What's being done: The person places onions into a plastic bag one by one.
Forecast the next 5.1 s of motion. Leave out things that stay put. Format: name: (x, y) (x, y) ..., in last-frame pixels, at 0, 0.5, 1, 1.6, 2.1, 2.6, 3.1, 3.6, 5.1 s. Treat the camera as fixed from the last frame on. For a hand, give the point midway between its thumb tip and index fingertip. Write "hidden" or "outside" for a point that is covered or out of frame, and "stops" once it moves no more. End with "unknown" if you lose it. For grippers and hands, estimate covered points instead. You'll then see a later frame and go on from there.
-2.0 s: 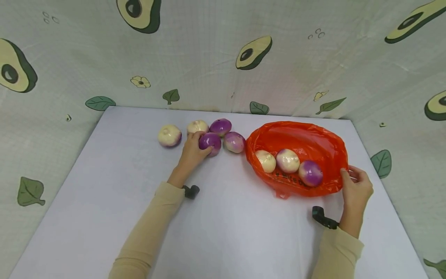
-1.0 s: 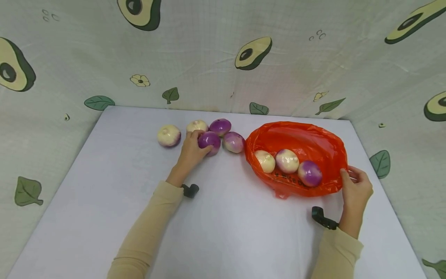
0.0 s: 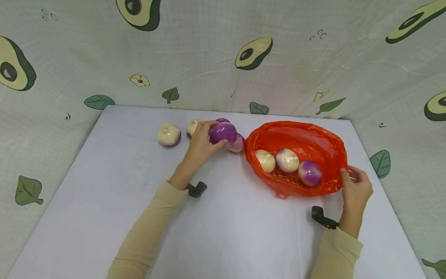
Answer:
purple and white onion: (223, 135) (242, 134) (266, 141) (279, 146) (281, 143) (281, 143) (278, 141) (274, 138) (274, 138)
left hand: (223, 133) (243, 131) (268, 139) (282, 144) (285, 141) (286, 144) (286, 145) (285, 144) (244, 137)

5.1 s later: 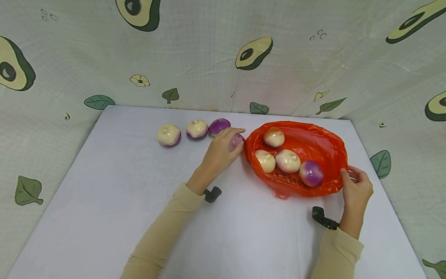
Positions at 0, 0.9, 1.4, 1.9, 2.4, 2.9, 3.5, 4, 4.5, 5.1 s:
pale purple onion: (235, 142) (235, 142) (234, 142) (234, 142) (234, 143) (236, 144) (235, 148) (234, 157) (235, 163) (238, 169)
left hand: (244, 137) (237, 139) (234, 139) (238, 139) (237, 140) (238, 141) (239, 146) (238, 156) (238, 164) (241, 169)

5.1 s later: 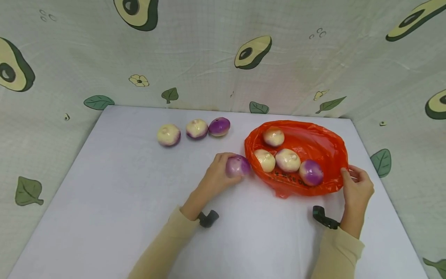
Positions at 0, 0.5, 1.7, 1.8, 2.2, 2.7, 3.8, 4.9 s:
pale purple onion: (238, 168) (252, 167) (277, 149) (277, 149) (279, 151) (281, 152) (279, 149) (277, 151)
left hand: (240, 168) (256, 167) (286, 147) (286, 148) (292, 149) (288, 148) (286, 146) (251, 132)

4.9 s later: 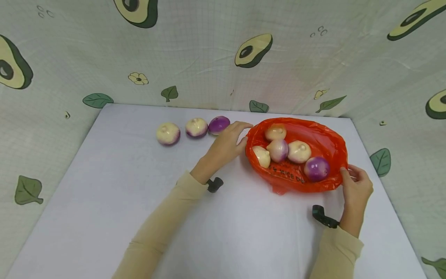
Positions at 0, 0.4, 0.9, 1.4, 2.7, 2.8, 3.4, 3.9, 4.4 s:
dark purple onion: (219, 126) (219, 126) (219, 126) (219, 126) (221, 127) (222, 128) (223, 136) (231, 131) (261, 141)
left hand: (251, 131) (229, 131) (206, 128) (214, 128) (224, 124) (224, 125) (226, 136) (235, 131) (267, 142)

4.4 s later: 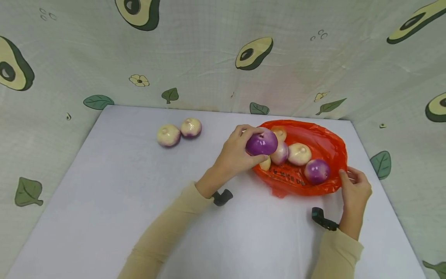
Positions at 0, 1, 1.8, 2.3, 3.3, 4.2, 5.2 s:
dark purple onion: (261, 143) (296, 162) (298, 168) (294, 173) stops
left hand: (267, 144) (302, 165) (307, 171) (302, 174) (291, 158) (230, 135) (181, 134)

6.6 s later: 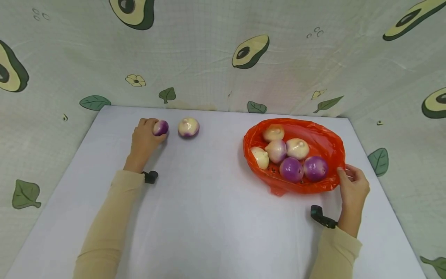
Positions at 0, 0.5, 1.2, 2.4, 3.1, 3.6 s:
white-topped purple onion: (157, 129) (180, 126) (243, 135) (262, 143) (260, 151) (260, 151)
left hand: (160, 129) (180, 124) (246, 134) (267, 142) (257, 147) (262, 143)

